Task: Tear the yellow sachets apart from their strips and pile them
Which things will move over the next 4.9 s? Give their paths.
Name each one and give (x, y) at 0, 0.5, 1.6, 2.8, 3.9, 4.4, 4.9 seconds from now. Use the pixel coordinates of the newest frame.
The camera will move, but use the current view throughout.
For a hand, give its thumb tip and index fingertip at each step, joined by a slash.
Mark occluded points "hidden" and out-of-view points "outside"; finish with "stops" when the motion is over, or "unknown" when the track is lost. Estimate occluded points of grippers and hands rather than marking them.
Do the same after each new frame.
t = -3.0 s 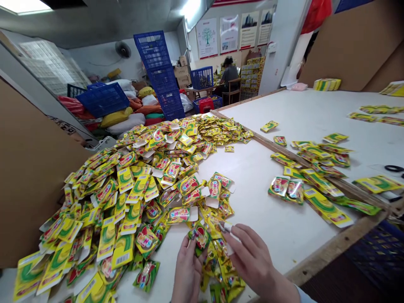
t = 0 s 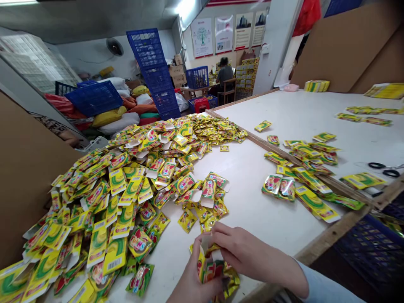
small yellow-green carton with white flap: (211, 265) (216, 271) hidden (298, 185) hidden hidden hidden
bunch of yellow and green sachets: hidden hidden (159, 224) (187, 235) (213, 225) (209, 234) (204, 245)
left hand: (226, 278)/(214, 235) (228, 284)/(212, 233) (160, 229)/(161, 220) (170, 236)/(171, 234) (200, 227)/(201, 223) unknown
right hand: (224, 249)/(207, 251) (231, 257)/(216, 264) unknown

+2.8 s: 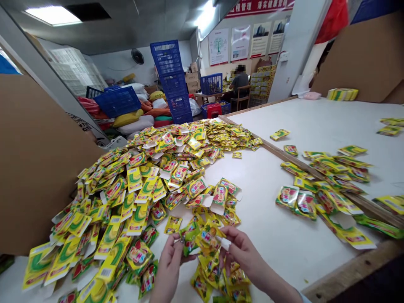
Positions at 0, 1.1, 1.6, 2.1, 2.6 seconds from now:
bunch of yellow and green sachets: (199, 239) (225, 233) (221, 242) (216, 252) (195, 253)
left hand: (183, 238)/(183, 236) (212, 233)/(212, 229) unknown
right hand: (221, 239)/(217, 236) (230, 232)/(219, 227) unknown

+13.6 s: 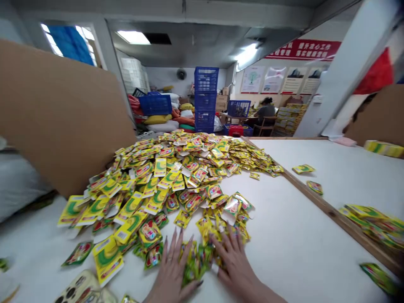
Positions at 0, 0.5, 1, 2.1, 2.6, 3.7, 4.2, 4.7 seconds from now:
loose green sachets: (196, 262) (182, 265) (189, 256) (167, 227) (175, 220) (176, 216) stops
loose yellow sachets: (224, 231) (225, 230) (242, 230) (242, 230) (239, 229) (232, 222) (232, 222) (227, 222)
left hand: (189, 279)/(188, 246) outside/(157, 262) (182, 271)/(187, 244) (162, 252)/(173, 238) (195, 255)/(199, 229) unknown
right hand: (217, 276)/(206, 243) (222, 265)/(201, 239) (215, 251)/(203, 234) outside/(171, 286) (230, 246)/(230, 220) (239, 294)/(228, 277) (235, 282)/(229, 267) (232, 231)/(226, 224)

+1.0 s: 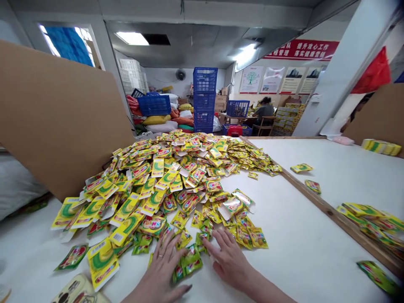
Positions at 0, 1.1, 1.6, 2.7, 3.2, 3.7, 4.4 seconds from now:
loose green sachets: (189, 259) (167, 229) (176, 222) (176, 218) stops
loose yellow sachets: (245, 233) (245, 233) (240, 233) (233, 225) (233, 225) (228, 225) (235, 226)
left hand: (181, 275)/(187, 247) (161, 254)/(173, 241) (195, 259)/(199, 232) unknown
right hand: (216, 255)/(203, 237) outside/(170, 290) (231, 250)/(231, 223) (240, 301)/(228, 283) (236, 288)/(230, 272) (233, 235)/(226, 227) (234, 206)/(231, 210)

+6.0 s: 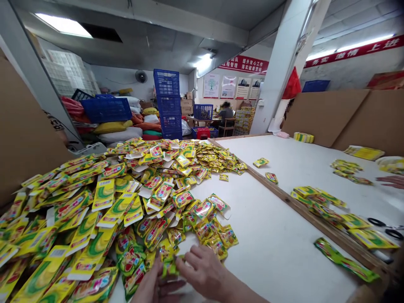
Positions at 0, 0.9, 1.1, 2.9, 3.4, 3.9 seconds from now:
small stack of yellow and green sachets: (169, 263) (174, 261) (179, 254) (195, 277) hidden hidden
small yellow-green carton: hidden hidden hidden (183, 298) (208, 240) (223, 206)
left hand: (162, 253)/(174, 261) (170, 260)/(177, 256) (177, 257)/(181, 249) outside/(192, 290) unknown
right hand: (186, 268)/(177, 261) (182, 257)/(186, 251) (180, 260)/(182, 235) (200, 284)/(184, 281) unknown

